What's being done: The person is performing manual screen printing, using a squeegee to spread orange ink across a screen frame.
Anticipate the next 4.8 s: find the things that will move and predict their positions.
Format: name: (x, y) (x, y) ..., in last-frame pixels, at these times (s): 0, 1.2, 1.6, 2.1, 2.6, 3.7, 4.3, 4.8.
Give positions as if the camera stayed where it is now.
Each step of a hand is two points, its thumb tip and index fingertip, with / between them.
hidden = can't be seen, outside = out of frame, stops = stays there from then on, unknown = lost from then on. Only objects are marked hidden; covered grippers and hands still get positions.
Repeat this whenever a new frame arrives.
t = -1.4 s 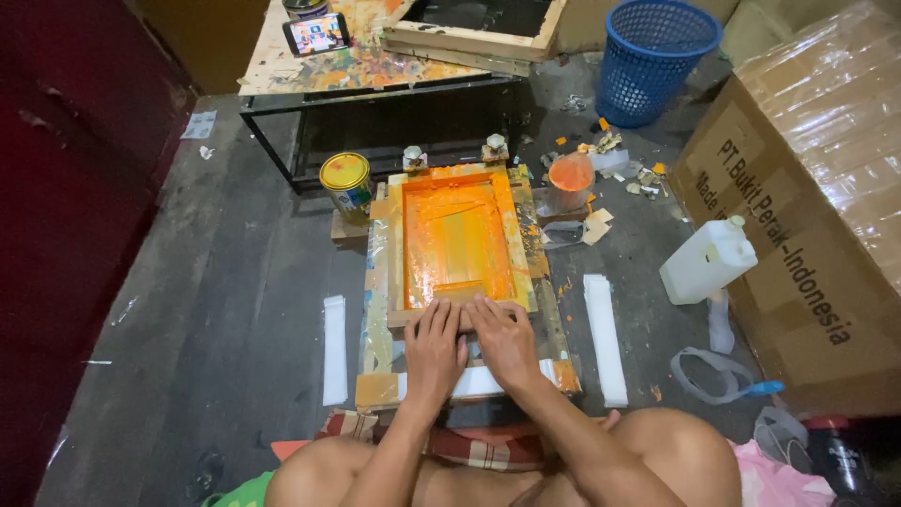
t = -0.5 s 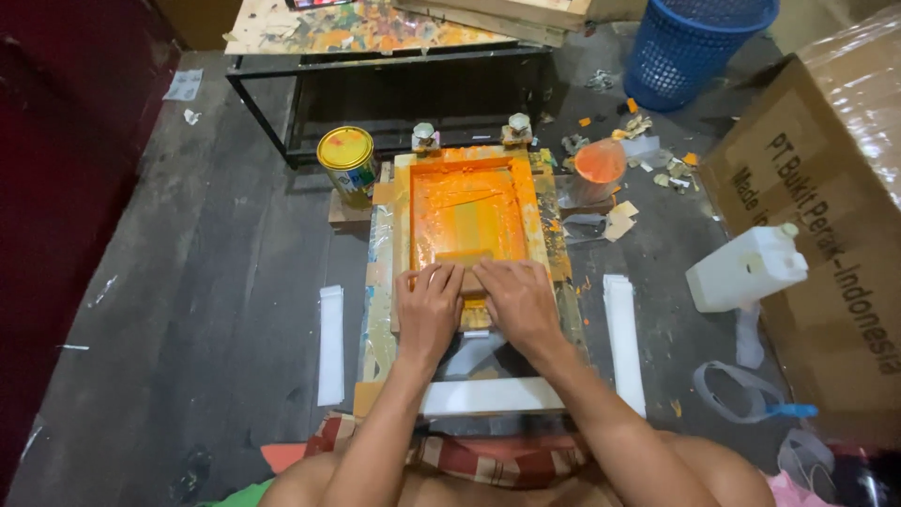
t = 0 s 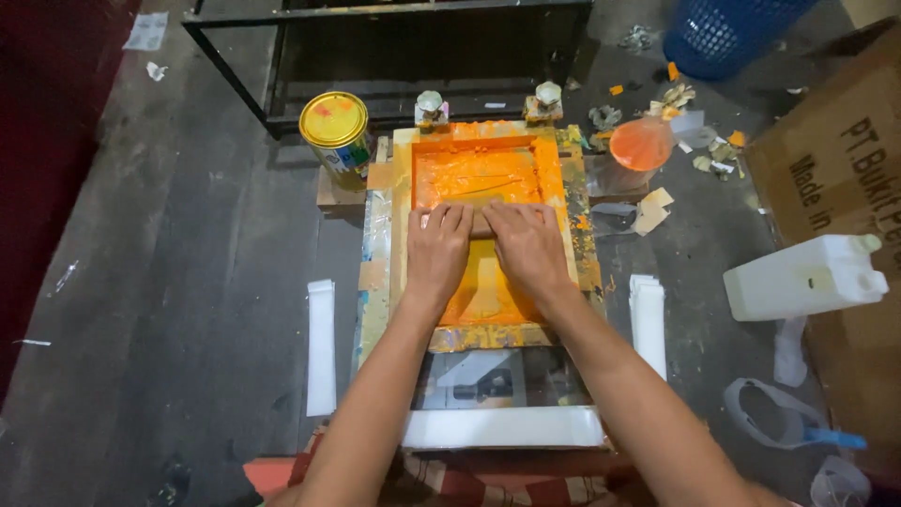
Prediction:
wooden squeegee: (480, 221) (492, 344) (489, 350) (489, 348) (491, 349) (487, 353) (490, 338) (483, 232)
left hand: (465, 218)/(472, 206) (471, 352)/(473, 340) (478, 378)/(485, 350) (487, 404)/(481, 349) (489, 395)/(482, 347) (474, 383)/(481, 347) (472, 354)/(479, 328) (466, 233)/(474, 217)
right hand: (498, 230)/(484, 207) (518, 371)/(512, 371) (514, 392)/(499, 360) (512, 394)/(501, 354) (509, 390)/(501, 354) (504, 389)/(498, 354) (509, 354)/(499, 333) (503, 247)/(486, 221)

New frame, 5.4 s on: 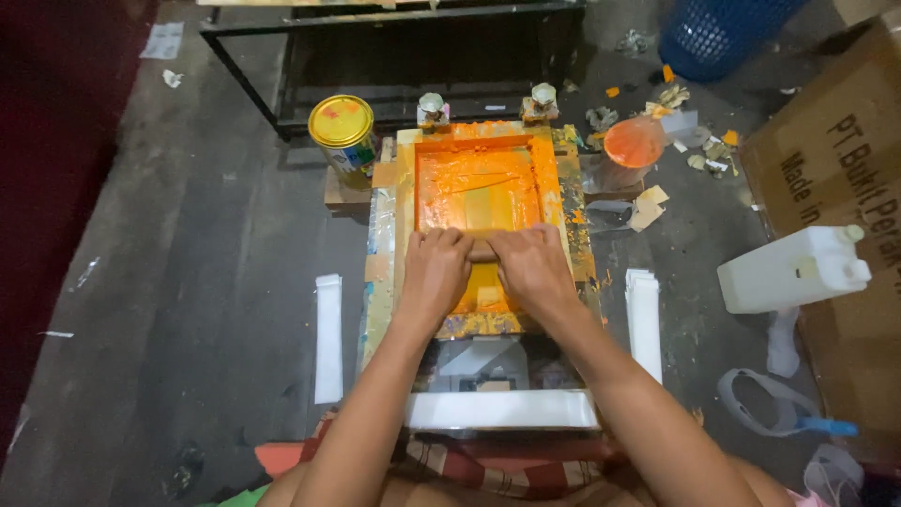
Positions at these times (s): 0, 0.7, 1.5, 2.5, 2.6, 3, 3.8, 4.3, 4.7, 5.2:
wooden squeegee: (483, 246) (489, 331) (486, 330) (484, 325) (485, 324) (488, 325) (481, 235) (482, 216) (487, 286) (493, 329)
left hand: (467, 255)/(471, 242) (471, 349)/(474, 333) (475, 378)/(477, 333) (482, 375)/(478, 329) (481, 372)/(479, 328) (478, 362)/(480, 326) (465, 241)/(471, 221) (468, 213)/(475, 201) (470, 289)/(471, 286) (465, 330)/(474, 325)
right hand: (501, 257)/(489, 245) (517, 347)/(509, 348) (499, 357)/(503, 330) (505, 359)/(504, 324) (506, 359)/(505, 326) (503, 355)/(503, 324) (498, 252)/(489, 232) (499, 227)/(494, 222) (508, 296)/(509, 298) (524, 355)/(508, 334)

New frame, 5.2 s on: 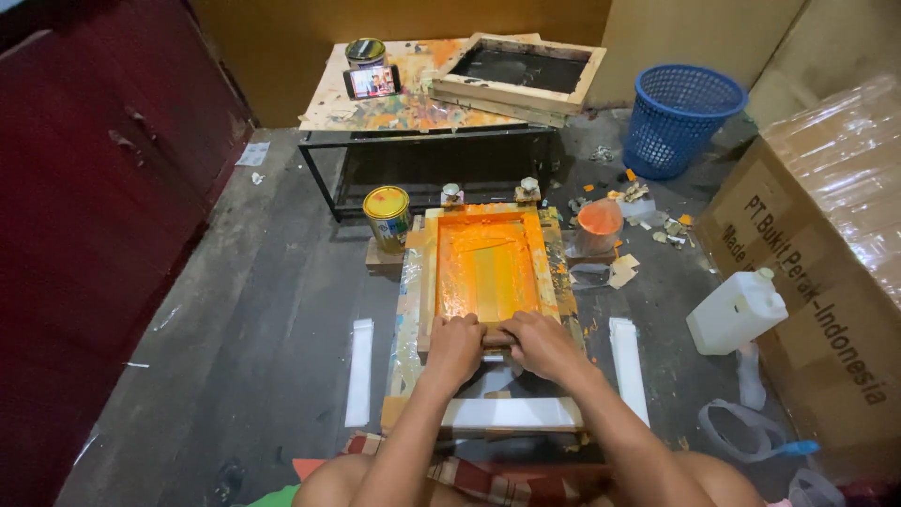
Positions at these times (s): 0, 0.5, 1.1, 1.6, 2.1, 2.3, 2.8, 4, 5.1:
wooden squeegee: (494, 335) (492, 334) (492, 334) (492, 334) (502, 315) (526, 297) (541, 298) (551, 301) (551, 301)
translucent white strip: hidden hidden hidden hidden hidden hidden hidden (490, 341) (486, 359)
left hand: (473, 341)/(479, 339) (479, 357)/(489, 341) (483, 374)/(486, 333) (479, 383)/(484, 337) (445, 339)/(441, 322) (445, 343)/(443, 327) (442, 349)/(443, 328) (448, 343)/(438, 324) (450, 347)/(443, 331)
right hand: (516, 347)/(504, 334) (511, 359)/(507, 344) (509, 359)/(500, 341) (504, 359)/(496, 340) (501, 321)/(500, 312) (524, 302)/(537, 301) (537, 304)/(554, 308) (508, 346)/(510, 341) (494, 370)/(498, 371)

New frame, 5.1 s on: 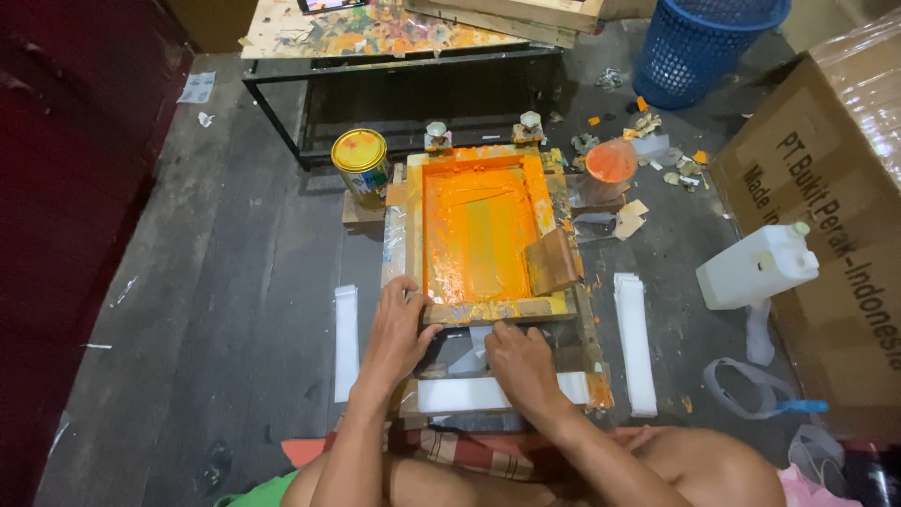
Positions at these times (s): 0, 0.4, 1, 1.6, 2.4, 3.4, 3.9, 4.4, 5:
translucent white strip: (481, 337) (451, 360) (403, 368) (331, 322) (344, 326) hidden hidden hidden hidden
left hand: (439, 328)/(431, 309) (439, 329)/(429, 306) (383, 346)/(416, 363) (340, 355)/(341, 350) (335, 367)/(326, 359) (449, 397)/(439, 376) (464, 409)/(468, 377) (469, 406)/(469, 372) (445, 392)/(449, 372)
right hand: (491, 349)/(495, 350) (480, 387)/(470, 377) (436, 362)/(425, 349) (317, 291)/(314, 290) (345, 281)/(344, 283) (516, 391)/(504, 388) (532, 411)/(523, 386) stops

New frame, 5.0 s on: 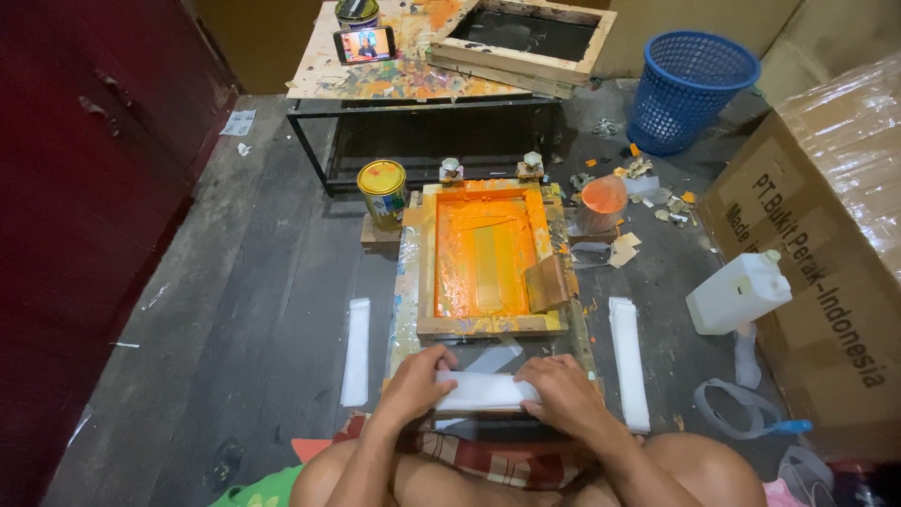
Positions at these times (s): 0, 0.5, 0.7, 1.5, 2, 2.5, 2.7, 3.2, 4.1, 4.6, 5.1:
translucent white strip: hidden (482, 376) (484, 368) (507, 357) (538, 351) (524, 359) (511, 365) (513, 366) (484, 363) (481, 344) (488, 342)
left hand: (447, 386)/(451, 368) (457, 366)/(452, 365) (462, 365)/(459, 360) (453, 344)/(449, 344) (484, 412)/(482, 370) (480, 406)/(477, 377) (479, 406)/(477, 376) (472, 353)/(458, 332) (447, 321)/(449, 297) (452, 323)/(454, 305) (452, 326)/(455, 307)
right hand: (529, 405)/(518, 380) (514, 390)/(511, 366) (503, 381)/(506, 350) (567, 363)/(567, 344) (596, 354)/(595, 344) (575, 376)/(566, 356) (568, 379)/(562, 370) (565, 399)/(551, 382) (527, 413)/(520, 405) (488, 364)/(487, 364) (498, 365)/(494, 360)

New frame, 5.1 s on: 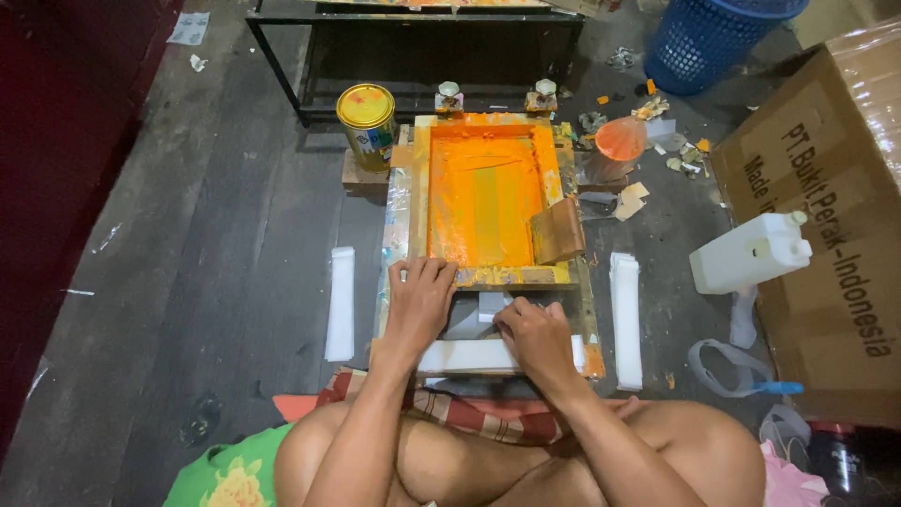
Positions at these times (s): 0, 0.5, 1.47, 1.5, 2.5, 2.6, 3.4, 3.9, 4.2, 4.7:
wooden squeegee: (556, 231) (556, 231) (556, 231) (556, 231) (556, 231) (556, 231) (518, 217) (479, 178) (478, 170) (482, 195)
left hand: (453, 286)/(456, 265) (454, 290)/(457, 268) (455, 288)/(458, 266) (454, 289)/(458, 267) (452, 290)/(460, 271) (448, 286)/(458, 257) (453, 247)/(447, 228) (470, 182)/(473, 170) (468, 169)/(472, 161) (470, 201)/(475, 192)
right hand: (503, 329)/(498, 323) (506, 321)/(501, 318) (494, 297)/(500, 296) (494, 297)/(500, 295) (538, 272)/(542, 272) (557, 263)/(567, 253) (520, 229)/(522, 214) (489, 189)/(477, 168) (488, 185)/(477, 163) (490, 197)/(488, 202)

